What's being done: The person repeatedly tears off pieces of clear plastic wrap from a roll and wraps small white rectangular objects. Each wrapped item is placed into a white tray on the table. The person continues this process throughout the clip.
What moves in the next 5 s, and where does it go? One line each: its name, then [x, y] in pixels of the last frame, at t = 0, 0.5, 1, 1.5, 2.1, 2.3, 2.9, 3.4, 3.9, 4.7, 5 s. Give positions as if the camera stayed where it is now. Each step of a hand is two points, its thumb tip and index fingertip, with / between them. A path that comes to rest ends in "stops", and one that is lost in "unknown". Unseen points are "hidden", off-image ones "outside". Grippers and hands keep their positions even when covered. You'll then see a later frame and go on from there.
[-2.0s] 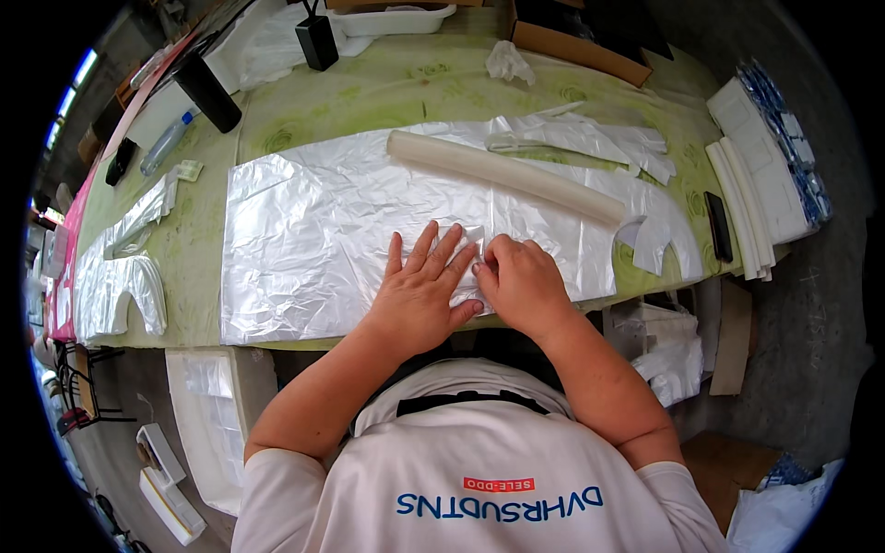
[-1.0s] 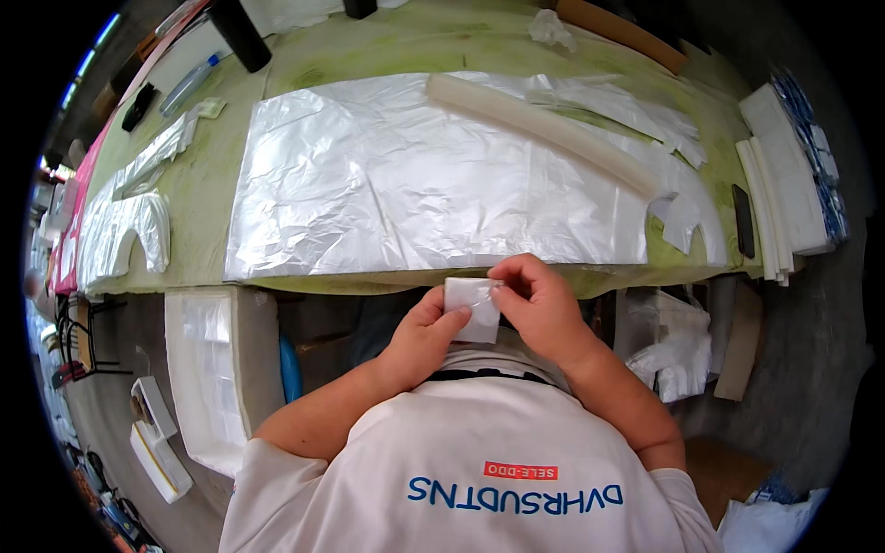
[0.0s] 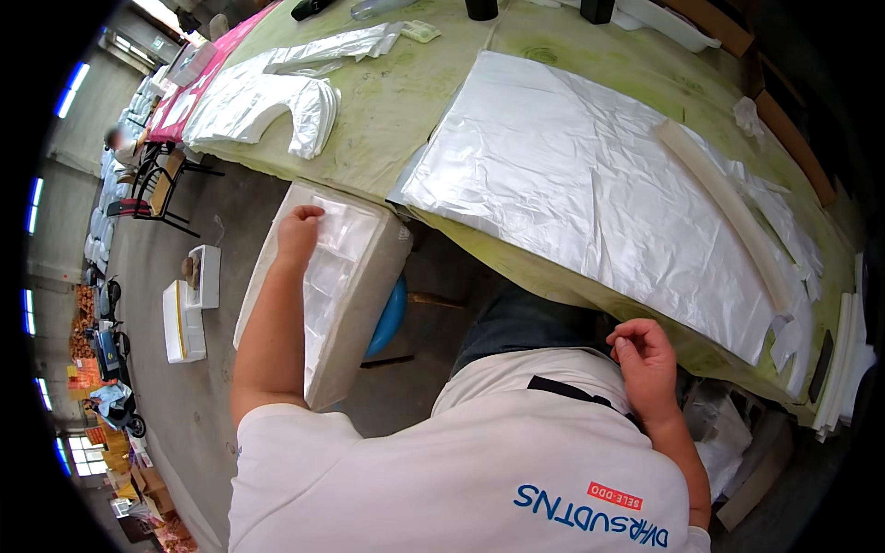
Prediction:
long roll of clear plastic wrap: [733, 210] [733, 210] [733, 210] [711, 269] stops
thin white plastic bag: [602, 194] [602, 194] [602, 194] [602, 194] [602, 194] [657, 231] [665, 232] [673, 232] [671, 251] [678, 263] [687, 258]
left hand: [312, 221]/[321, 214] [326, 218]/[323, 202] [510, 220]/[523, 213] [685, 317]/[710, 295] [720, 325]/[742, 321] [724, 330]/[730, 314] [734, 308]/[730, 302] [740, 291]/[739, 289] [776, 270]/[757, 238] [775, 277]/[785, 239] [789, 229]/[779, 217]
right hand: [617, 342]/[617, 331] [712, 339]/[718, 327] [761, 306]/[781, 275] [674, 348]/[713, 305] [695, 364]/[717, 337] [675, 372]/[689, 344] [750, 346]/[764, 335] [734, 355]/[744, 346] [747, 302]/[764, 270] [755, 294]/[771, 271] [754, 291]/[770, 273]

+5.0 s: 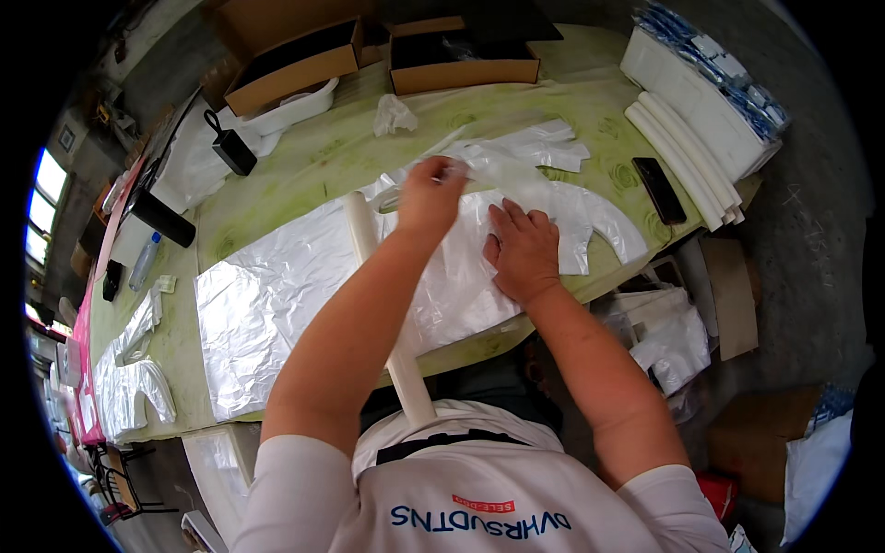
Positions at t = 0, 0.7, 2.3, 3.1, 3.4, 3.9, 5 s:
long roll of clear plastic wrap: [382, 296] [382, 296] [342, 325] [342, 327] [331, 330] [313, 333] [250, 360]
thin white plastic bag: [436, 270] [377, 279] [392, 280] [393, 276] [380, 280] stops
left hand: [461, 167]/[453, 166] [269, 328]/[247, 286] [351, 341]/[345, 295] [350, 342]/[345, 295] [311, 332]/[293, 300] [316, 355]/[316, 333] [239, 378]/[237, 344]
right hand: [494, 241]/[495, 211] [521, 223]/[550, 180] [357, 243]/[362, 208] [411, 272]/[407, 232] [327, 325]/[305, 292] [352, 391]/[336, 386] [401, 410]/[387, 406]

